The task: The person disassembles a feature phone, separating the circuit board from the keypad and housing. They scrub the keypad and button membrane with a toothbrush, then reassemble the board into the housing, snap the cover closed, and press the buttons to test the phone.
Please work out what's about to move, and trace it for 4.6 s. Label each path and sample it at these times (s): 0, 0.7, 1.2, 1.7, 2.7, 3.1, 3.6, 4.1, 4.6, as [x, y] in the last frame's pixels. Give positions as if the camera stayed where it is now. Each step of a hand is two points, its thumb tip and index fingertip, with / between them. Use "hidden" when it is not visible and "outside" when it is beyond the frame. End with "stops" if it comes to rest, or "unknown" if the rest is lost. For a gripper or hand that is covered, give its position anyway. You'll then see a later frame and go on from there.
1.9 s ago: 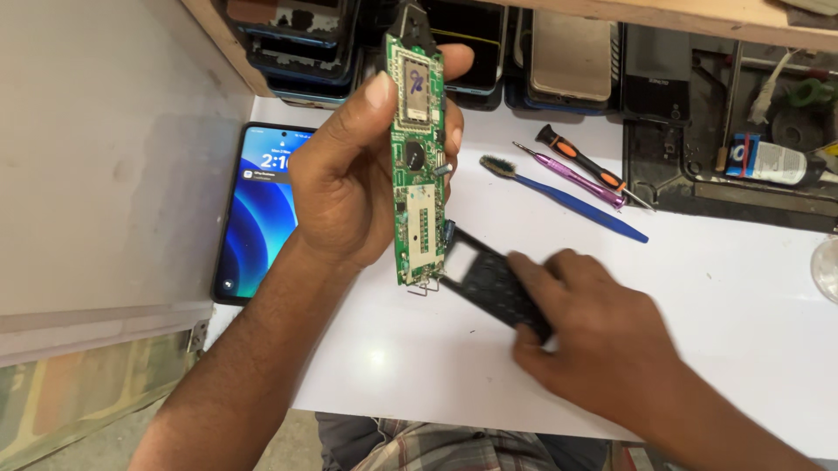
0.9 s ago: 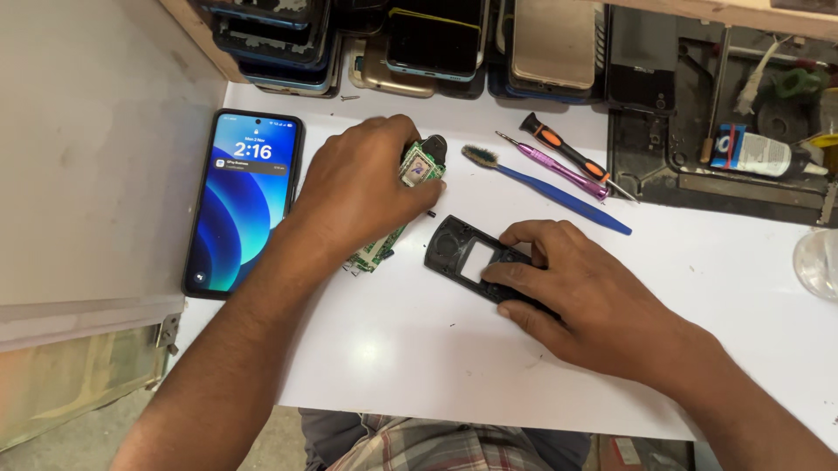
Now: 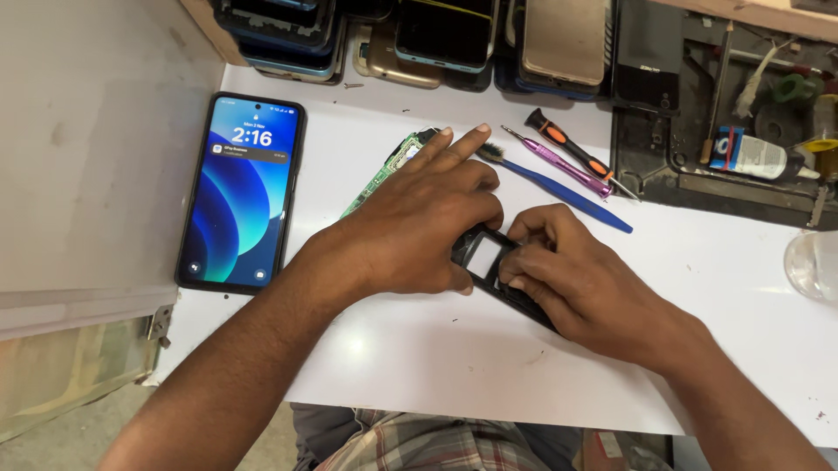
black phone front housing: [504, 271] [507, 269] [521, 269] [521, 273] [536, 279] [532, 283] [509, 276] stops
black rubber keypad: [519, 290] [521, 285] [567, 285] [590, 292] [616, 297] [667, 291] [575, 266] [545, 185] [536, 133]
left hand: [458, 287]/[490, 229] [462, 287]/[482, 227] [455, 277]/[473, 226] [447, 276]/[467, 230] [500, 302]/[497, 263] [538, 326]/[558, 233] [547, 246]/[568, 226] [530, 184]/[523, 176] [516, 134]/[531, 118]
right hand: [517, 288]/[509, 278] [532, 287]/[511, 279] [594, 300]/[581, 301] [623, 295]/[623, 302] [692, 329]/[684, 323] [714, 291]/[741, 265] [610, 256]/[624, 232] [654, 172]/[659, 143] [576, 192]/[580, 173]

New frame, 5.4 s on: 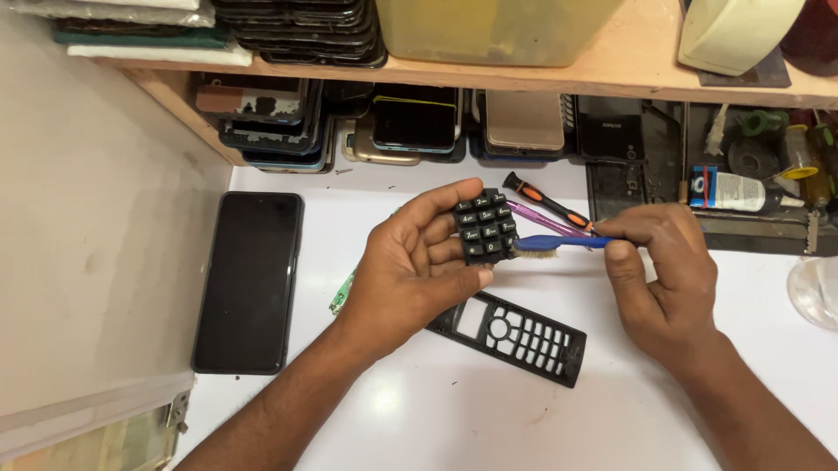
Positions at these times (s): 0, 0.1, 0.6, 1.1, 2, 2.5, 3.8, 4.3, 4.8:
black rubber keypad: [486, 226] [485, 231] [474, 260] [449, 255] [448, 269] [450, 267] [444, 255] [432, 246] [439, 256]
blue toothbrush: [596, 242] [589, 246] [584, 262] [544, 263] [533, 260] [541, 257] [549, 253] [544, 253] [535, 259]
left hand: [481, 275]/[478, 185] [481, 277]/[478, 190] [477, 292]/[467, 232] [454, 290]/[439, 222] [453, 292]/[455, 248] [454, 288]/[456, 248] [448, 272]/[444, 244] [440, 262]/[430, 231] [454, 279]/[442, 251]
right hand: [607, 237]/[604, 225] [590, 245]/[590, 233] [578, 276]/[583, 266] [531, 275]/[539, 262] [518, 266]/[524, 257] [530, 262]/[536, 252] [532, 262]/[540, 250] [527, 262]/[535, 251] [522, 268]/[532, 256]

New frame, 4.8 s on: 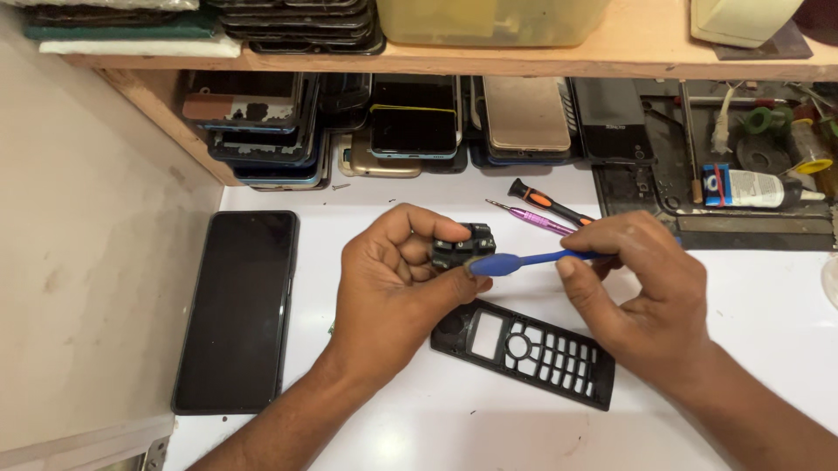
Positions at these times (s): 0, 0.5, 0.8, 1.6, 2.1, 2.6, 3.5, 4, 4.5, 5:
black rubber keypad: [462, 247] [474, 256] [468, 242] [500, 270] [509, 282] [506, 296] [484, 276] [491, 279] [520, 289] [502, 275]
blue toothbrush: [568, 255] [602, 243] [604, 239] [588, 268] [586, 264] [585, 257] [595, 256] [601, 243] [583, 253] [606, 228]
left hand: [482, 274]/[466, 240] [482, 285]/[472, 262] [487, 266]/[465, 234] [484, 313]/[511, 247] [485, 313]/[517, 235] [513, 315]/[512, 261] [480, 295]/[493, 249] [484, 296]/[496, 250] [518, 311]/[510, 249] [499, 301]/[495, 239]
right hand: [562, 258]/[573, 243] [593, 245]/[603, 234] [599, 239]/[608, 230] [580, 269]/[590, 254] [580, 261]/[590, 248] [589, 268]/[597, 258] [591, 254]/[604, 242] [601, 254]/[614, 247] [583, 253]/[596, 243] [603, 235]/[616, 230]

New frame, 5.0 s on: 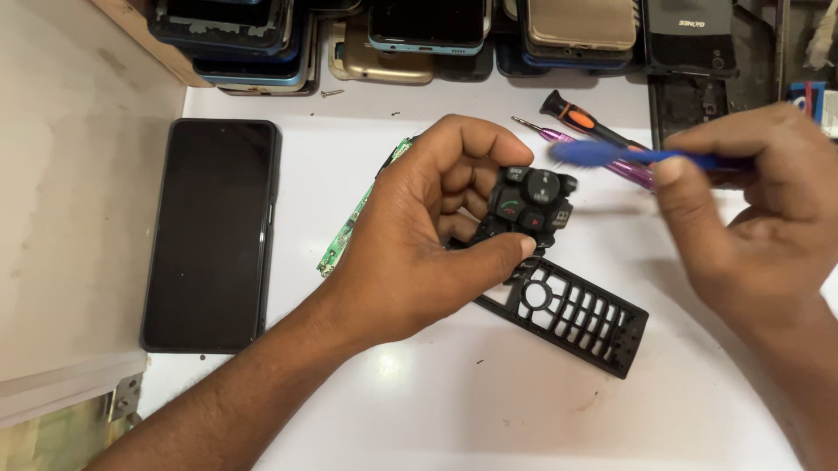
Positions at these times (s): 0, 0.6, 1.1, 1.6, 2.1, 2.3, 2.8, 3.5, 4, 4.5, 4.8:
black rubber keypad: [529, 216] [528, 223] [533, 224] [537, 225] [511, 194] [490, 209] [496, 230] [498, 232] [504, 213] [527, 228] [510, 218]
blue toothbrush: [668, 158] [648, 165] [647, 166] [646, 171] [651, 170] [637, 176] [625, 189] [618, 196] [657, 178] [621, 181] [623, 172]
left hand: [523, 248]/[523, 167] [522, 263]/[518, 180] [529, 249]/[520, 186] [527, 234]/[516, 192] [516, 215]/[515, 182] [514, 219]/[508, 193] [525, 242]/[521, 216] [529, 240]/[531, 215] [526, 235]/[522, 210] [529, 209]/[520, 181] [509, 192]/[508, 139]
right hand: [663, 167]/[681, 162] [642, 171]/[656, 163] [640, 172]/[652, 165] [635, 174]/[649, 162] [645, 171]/[660, 163] [633, 185]/[646, 169] [626, 193]/[644, 183] [630, 198]/[653, 182] [650, 186]/[671, 173] [616, 186]/[631, 169] [613, 183]/[624, 166]

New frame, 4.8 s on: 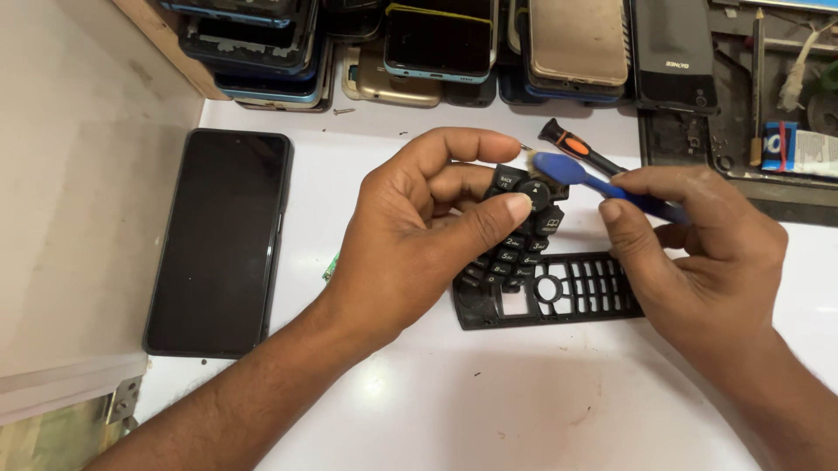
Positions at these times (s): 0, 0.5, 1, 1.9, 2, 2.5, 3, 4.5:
black rubber keypad: [516, 232] [487, 224] [499, 245] [497, 206] [502, 195] [477, 172] [466, 160] [510, 205]
blue toothbrush: [619, 194] [601, 215] [615, 201] [614, 202] [606, 209] [575, 236] stops
left hand: [517, 207]/[515, 158] [483, 175]/[488, 138] [498, 198]/[503, 158] [498, 186]/[491, 161] [497, 181]/[488, 163] [466, 146]/[450, 134] [454, 134]/[442, 127] [485, 177]/[486, 159]
right hand: [610, 203]/[620, 188] [598, 220]/[606, 205] [615, 208]/[625, 197] [609, 217]/[630, 196] [605, 229]/[624, 204] [572, 255]/[582, 231] [567, 260]/[579, 237] [564, 260]/[569, 234]

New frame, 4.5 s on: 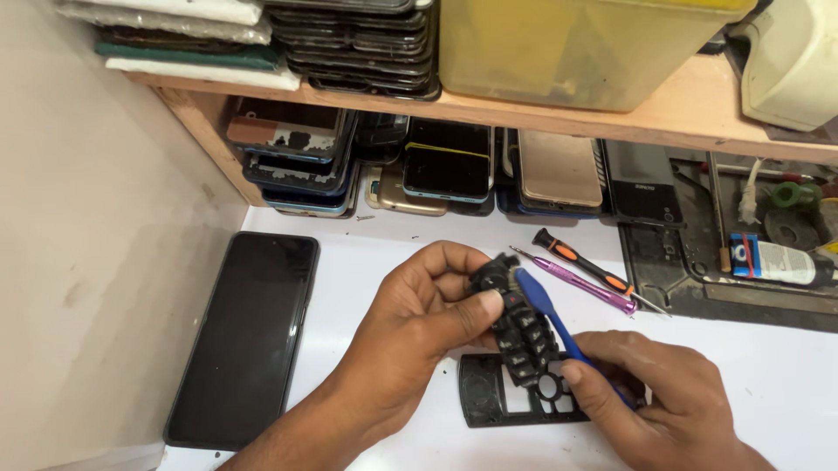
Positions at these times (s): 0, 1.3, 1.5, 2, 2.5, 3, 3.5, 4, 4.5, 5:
black rubber keypad: [515, 322] [484, 295] [493, 300] [510, 306] [525, 293] [526, 304] [535, 341] [521, 302] [479, 259] [480, 290]
blue toothbrush: [574, 348] [567, 359] [569, 358] [574, 358] [588, 357] [588, 357] [578, 363] [580, 370] [539, 400] [586, 359]
left hand: [491, 296]/[492, 277] [480, 253]/[490, 271] [481, 258]/[492, 269] [489, 262]/[497, 275] [507, 295]/[506, 296] [510, 296]/[511, 302] [533, 333]/[530, 329] [505, 300]/[512, 292] [455, 250]/[468, 253] [514, 327]/[467, 289]
right hand: [569, 372]/[572, 345] [561, 375]/[574, 363] [563, 376]/[577, 363] [567, 374]/[578, 362] [587, 380]/[598, 367] [584, 377]/[594, 364] [575, 384]/[583, 367] [579, 398]/[584, 378] [546, 428]/[550, 419] [586, 388]/[597, 370]

